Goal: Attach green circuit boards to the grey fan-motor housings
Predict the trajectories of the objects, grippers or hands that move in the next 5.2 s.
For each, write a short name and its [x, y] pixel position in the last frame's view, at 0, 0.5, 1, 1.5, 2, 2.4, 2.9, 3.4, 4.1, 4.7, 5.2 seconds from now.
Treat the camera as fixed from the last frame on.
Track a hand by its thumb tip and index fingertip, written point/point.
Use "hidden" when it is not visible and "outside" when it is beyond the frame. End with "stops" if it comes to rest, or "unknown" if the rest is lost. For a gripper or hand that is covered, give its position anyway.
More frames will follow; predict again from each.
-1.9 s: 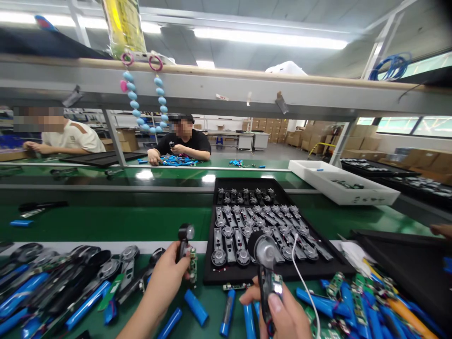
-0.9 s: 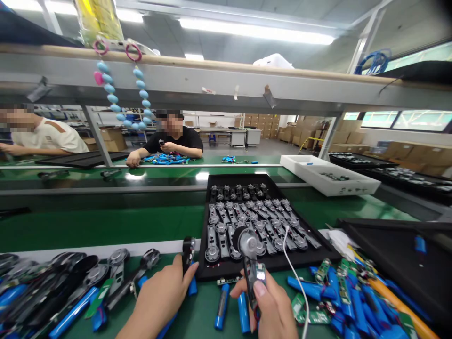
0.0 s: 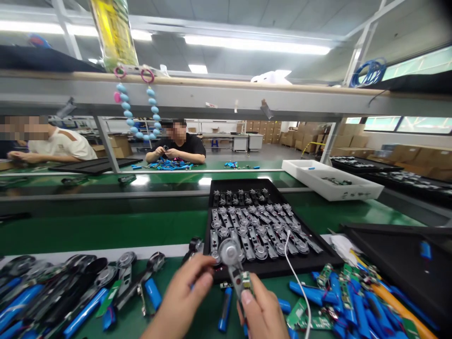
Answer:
grey fan-motor housing with wired battery: [234, 266] hidden [181, 195] [197, 227] [199, 220] stops
grey fan-motor housing: [149, 269] [149, 269] [149, 269] [149, 269] [149, 269] [146, 247] [216, 262] [218, 263] [220, 264] [221, 265] [223, 269]
green circuit board with blue battery: [147, 299] [147, 299] [147, 299] [147, 299] [147, 299] [152, 286] [218, 297] [231, 290] [232, 294] [231, 295] [233, 299]
left hand: [214, 270]/[218, 266] [174, 173]/[168, 188] [167, 206]/[163, 205] [175, 232]/[172, 228] [169, 237]/[166, 233] [153, 253]/[153, 249] [228, 269]/[212, 244] unknown
right hand: [242, 288]/[229, 286] [224, 305]/[219, 272] [225, 313]/[212, 296] [220, 312]/[210, 307] [220, 311]/[213, 313] [220, 314]/[213, 321] [219, 310]/[207, 321] [230, 289]/[234, 312] [233, 292]/[232, 318] [232, 293]/[227, 318] [234, 301]/[231, 322]

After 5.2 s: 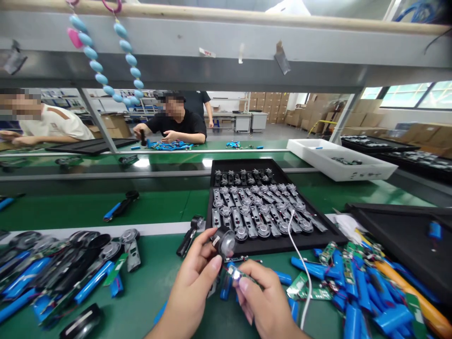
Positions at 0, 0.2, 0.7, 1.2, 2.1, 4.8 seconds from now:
grey fan-motor housing: [224, 248] [224, 248] [223, 252] [220, 248] [186, 242] [60, 328]
left hand: [219, 253]/[216, 231] [219, 254]/[216, 230] [225, 261]/[215, 230] [221, 257]/[210, 229] [191, 239]/[174, 232] outside

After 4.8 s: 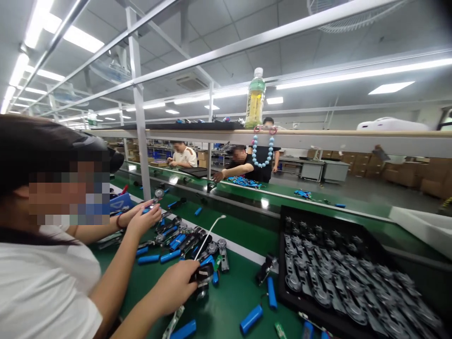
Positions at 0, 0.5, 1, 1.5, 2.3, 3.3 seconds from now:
grey fan-motor housing: [203, 273] [207, 241] [316, 286] [306, 278] [273, 258] [289, 266]
left hand: [193, 282]/[196, 285] [200, 254]/[206, 252] [332, 302]/[315, 303] [324, 285]/[312, 299] [270, 268]/[276, 269] [303, 275]/[302, 276]

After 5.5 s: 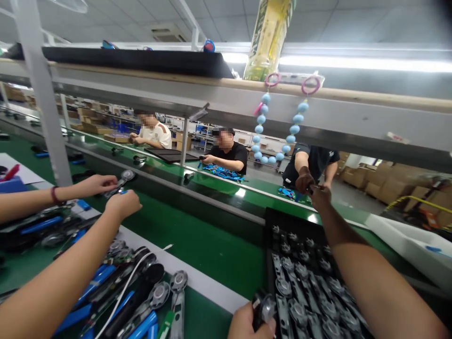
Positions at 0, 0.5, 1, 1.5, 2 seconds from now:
grey fan-motor housing: hidden [266, 302] [264, 302] outside outside

